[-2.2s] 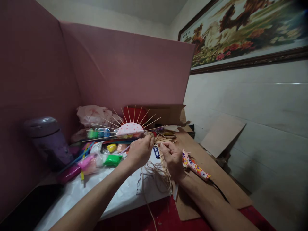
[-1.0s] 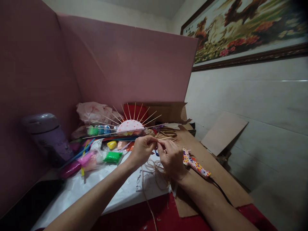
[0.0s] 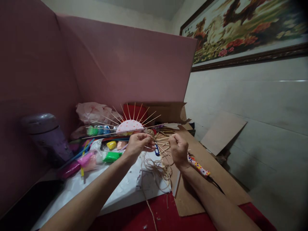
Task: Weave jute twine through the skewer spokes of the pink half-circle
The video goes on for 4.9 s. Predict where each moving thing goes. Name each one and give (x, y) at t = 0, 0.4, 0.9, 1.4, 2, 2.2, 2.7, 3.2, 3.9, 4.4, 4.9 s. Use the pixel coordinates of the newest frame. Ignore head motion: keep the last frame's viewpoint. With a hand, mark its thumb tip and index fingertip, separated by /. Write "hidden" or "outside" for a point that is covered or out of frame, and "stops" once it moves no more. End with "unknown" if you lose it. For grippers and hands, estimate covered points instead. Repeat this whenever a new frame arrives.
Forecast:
left hand: (154, 138)/(152, 139) (156, 140)/(155, 142) (157, 141)/(155, 138) (152, 134)/(152, 140) (153, 141)/(154, 142) (155, 139)/(154, 142) (161, 143)/(158, 146) (159, 146)/(157, 147) (157, 144)/(154, 145) (148, 135)/(147, 137) (158, 144)/(156, 145)
right hand: (171, 136)/(170, 143) (161, 140)/(156, 140) (158, 140)/(158, 144) (156, 143)/(156, 146) (159, 143)/(160, 146) (160, 141)/(160, 143) (159, 141)/(159, 142) stops

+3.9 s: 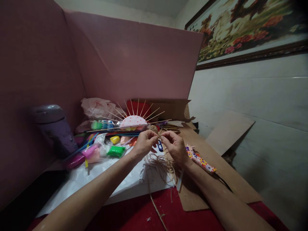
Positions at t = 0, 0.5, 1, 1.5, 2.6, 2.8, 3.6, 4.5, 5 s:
left hand: (161, 138)/(158, 139) (152, 128)/(150, 130) (162, 137)/(160, 139) (161, 138)/(160, 139) (160, 139)/(159, 141) (161, 139)/(159, 142) (158, 142)/(160, 143) (158, 138)/(157, 139) (157, 140)/(158, 142)
right hand: (161, 137)/(161, 139) (162, 135)/(163, 138) (162, 137)/(162, 137) (162, 135)/(163, 136) (160, 137)/(161, 139) (160, 139)/(160, 141) (162, 144)/(162, 145) (160, 141)/(157, 143) (159, 142)/(160, 144)

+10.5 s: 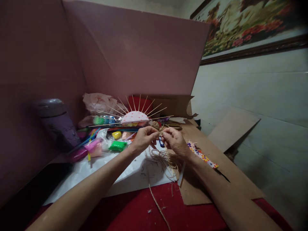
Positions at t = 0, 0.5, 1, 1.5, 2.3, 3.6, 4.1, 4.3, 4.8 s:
left hand: (161, 133)/(159, 136) (157, 135)/(157, 136) (156, 133)/(155, 134) (153, 140)/(155, 142) (161, 139)/(161, 136) (157, 136)/(158, 136) (159, 134)/(158, 137) (159, 138)/(156, 139) (156, 133)/(157, 134)
right hand: (162, 132)/(163, 134) (161, 136)/(162, 138) (160, 134)/(159, 136) (161, 140)/(159, 142) (162, 138)/(161, 140) (159, 135)/(159, 140) stops

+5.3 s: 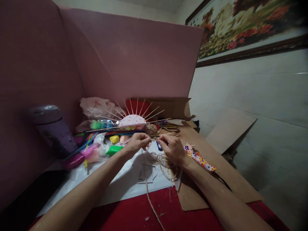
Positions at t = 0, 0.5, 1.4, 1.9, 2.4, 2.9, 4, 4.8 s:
left hand: (154, 139)/(151, 143) (151, 134)/(147, 140) (155, 139)/(155, 145) (156, 142)/(155, 146) (154, 139)/(153, 142) (155, 141)/(156, 144) (155, 150)/(153, 151) (156, 149)/(153, 148)
right hand: (159, 140)/(159, 143) (160, 140)/(159, 143) (158, 139)/(157, 142) (159, 139)/(158, 141) (159, 139)/(159, 141) (159, 139)/(158, 142) (155, 145)/(152, 147) (155, 146)/(156, 148)

